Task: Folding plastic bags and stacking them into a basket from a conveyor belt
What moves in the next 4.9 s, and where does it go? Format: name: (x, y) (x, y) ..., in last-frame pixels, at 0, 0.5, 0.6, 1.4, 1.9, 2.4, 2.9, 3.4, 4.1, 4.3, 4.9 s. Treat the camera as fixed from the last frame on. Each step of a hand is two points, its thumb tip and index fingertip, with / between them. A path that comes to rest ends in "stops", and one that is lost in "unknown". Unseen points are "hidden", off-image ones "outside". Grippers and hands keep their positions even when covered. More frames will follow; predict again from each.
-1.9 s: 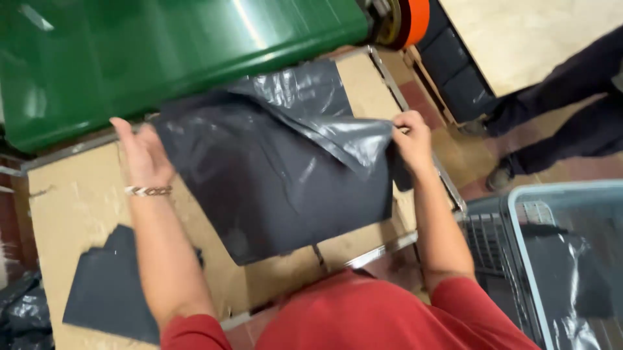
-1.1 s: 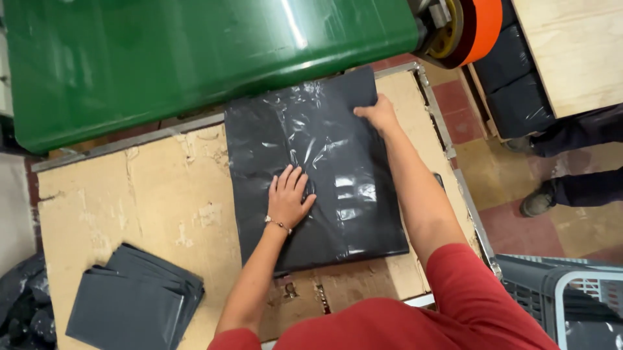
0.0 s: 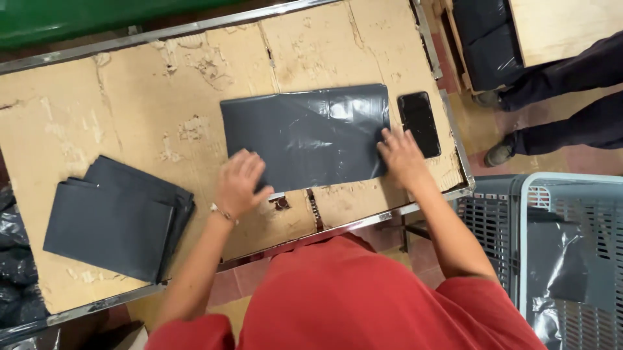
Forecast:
dark gray plastic bag: (306, 138) (332, 166) (327, 172) (350, 157) (307, 165) (281, 238) (116, 213) (118, 217) (121, 236) (140, 276) (578, 290)
stack of folded dark gray plastic bags: (117, 220) (117, 220) (117, 220) (117, 220) (117, 220) (138, 220) (139, 261) hidden hidden hidden hidden
left hand: (270, 183)/(258, 160) (328, 189)/(315, 189) (306, 145)/(311, 168) (323, 138)/(310, 129) (204, 182)/(189, 174) (83, 205)/(81, 195) (49, 215)/(68, 204) (76, 216)/(59, 210) (101, 216)/(88, 204) (104, 276)/(111, 263) (330, 287)/(334, 267)
right hand: (385, 169)/(373, 146) (326, 227)/(319, 211) (340, 217)/(336, 216) (387, 178)/(396, 172) (341, 165)/(346, 151) (300, 231)/(305, 217) (159, 216)/(168, 203) (163, 223)/(171, 203) (120, 269)/(128, 216) (176, 266)/(165, 230) (592, 324)/(584, 314)

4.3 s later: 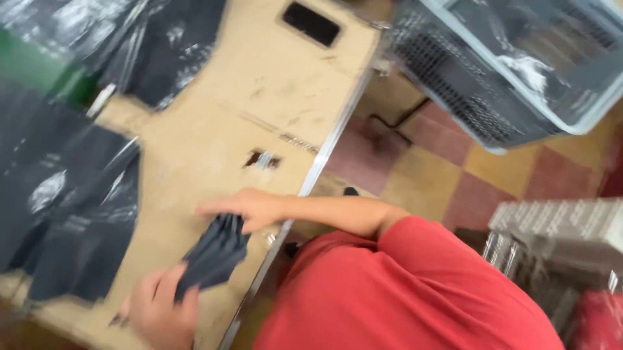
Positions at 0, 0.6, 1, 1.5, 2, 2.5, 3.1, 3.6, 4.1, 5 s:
dark gray plastic bag: (212, 258) (517, 16) (476, 49) (490, 13) hidden hidden hidden hidden hidden hidden
dark gray plastic bag: (60, 194) (60, 194) (60, 194) (60, 194) (3, 178) outside (130, 217) (180, 228) (165, 228) (156, 309)
left hand: (186, 279)/(182, 263) (346, 138)/(335, 122) (340, 151)/(332, 139) (309, 175)/(304, 172) (204, 288)/(201, 283) (179, 269)/(183, 262) (160, 327)/(172, 312) (212, 309)/(208, 324) (204, 327)/(206, 328) outside
right hand: (232, 233)/(201, 214) (543, 24)/(538, 30) (487, 61)/(491, 65) (473, 21)/outside (134, 153)/(140, 132) (75, 198)/(86, 195) (246, 176)/(247, 166) (266, 192)/(269, 192) (267, 191)/(272, 189) (312, 217)/(298, 219)

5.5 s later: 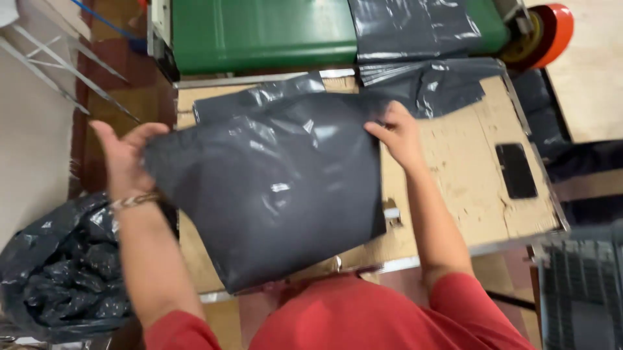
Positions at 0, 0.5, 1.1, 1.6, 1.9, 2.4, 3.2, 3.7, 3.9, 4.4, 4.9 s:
dark gray plastic bag: (282, 185) (285, 155) (283, 147) (289, 196) (289, 194) (303, 231) (278, 210) stops
dark gray plastic bag: (423, 56) (423, 56) (423, 56) (423, 56) (423, 56) (423, 56) (423, 56) (421, 50) (419, 50) (429, 70) (434, 75)
left hand: (116, 133)/(164, 135) (216, 151)/(210, 155) (268, 145)/(282, 146) (208, 180)/(211, 177) (255, 256)/(249, 239) (280, 227)/(286, 237) (337, 143)/(320, 131) (365, 90)/(354, 89) (363, 94)/(355, 94) (346, 113)/(340, 117) (375, 121)/(364, 117)
right hand: (365, 126)/(382, 131) (317, 99)/(328, 86) (312, 95)/(318, 82) (359, 205)/(355, 202) (328, 230)/(316, 214) (315, 266)/(316, 271) (468, 137)/(471, 133) (471, 79)/(479, 75) (474, 83)/(488, 76) (484, 122)/(489, 119) (485, 132)/(487, 129)

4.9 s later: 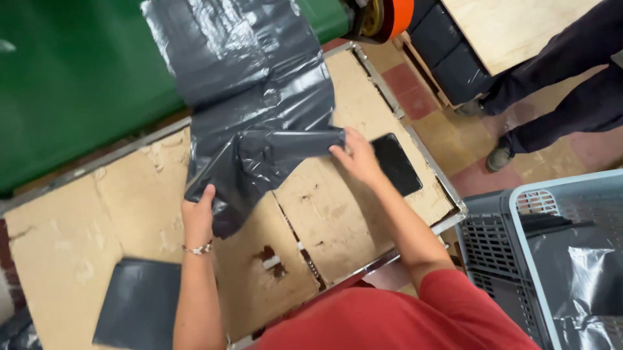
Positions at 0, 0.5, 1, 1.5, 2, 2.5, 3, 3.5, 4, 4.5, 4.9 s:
dark gray plastic bag: (255, 107) (277, 189) outside (282, 277) (280, 167) (274, 148) (275, 176) (292, 214) (298, 218) (338, 219) (342, 211)
left hand: (210, 180)/(203, 177) (248, 262)/(245, 259) outside (196, 273)/(196, 264) (211, 164)/(199, 162) (226, 160)/(204, 149) (236, 183)/(255, 176) (227, 206)/(223, 200) (278, 275)/(275, 273) (298, 196)/(306, 214) (298, 209)/(290, 215)
right hand: (335, 147)/(338, 142) (366, 217)/(371, 207) (466, 290)/(459, 280) (418, 175)/(420, 172) (324, 109)/(331, 103) (308, 99)/(312, 65) (319, 124)/(320, 116) (368, 203)/(364, 203) (306, 269)/(293, 247) (359, 250)/(357, 259) (368, 233)/(368, 241)

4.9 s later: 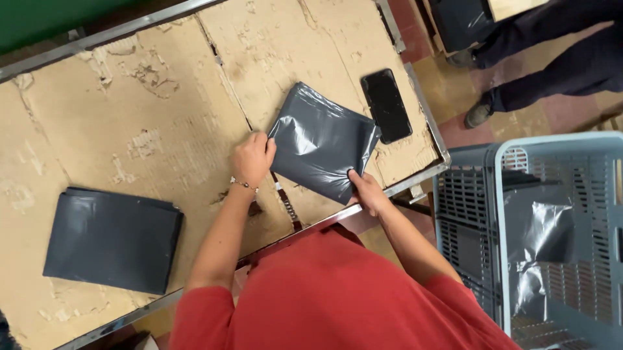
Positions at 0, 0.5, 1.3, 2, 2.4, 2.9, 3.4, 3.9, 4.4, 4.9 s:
dark gray plastic bag: (323, 143) (335, 154) (109, 243) (98, 238) (102, 261) (287, 295) (562, 290) (512, 309) (501, 307) (495, 294)
left hand: (273, 141)/(263, 146) (304, 154)/(292, 154) (49, 249)/(36, 252) (90, 233)/(47, 221) (92, 237)/(75, 224) (280, 279)/(242, 238) (543, 260)/(546, 243) (477, 267)/(477, 258) (457, 309)/(454, 292) (457, 327)/(449, 305)
right hand: (346, 170)/(344, 179) (357, 173)/(361, 170) (164, 246)/(166, 240) (139, 310)/(113, 287) (118, 285)/(119, 237) (314, 297)/(315, 278) (578, 313)/(568, 309) (557, 340)/(550, 339) (519, 305)/(546, 297) (507, 271)/(523, 272)

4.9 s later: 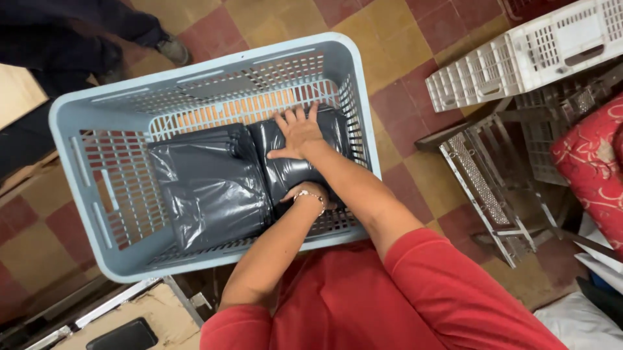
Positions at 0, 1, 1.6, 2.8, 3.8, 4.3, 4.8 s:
left hand: (340, 208)/(317, 214) (336, 201)/(315, 187) outside outside outside outside outside
right hand: (267, 157)/(276, 115) (257, 152)/(272, 116) (252, 125)/(257, 99) outside outside stops

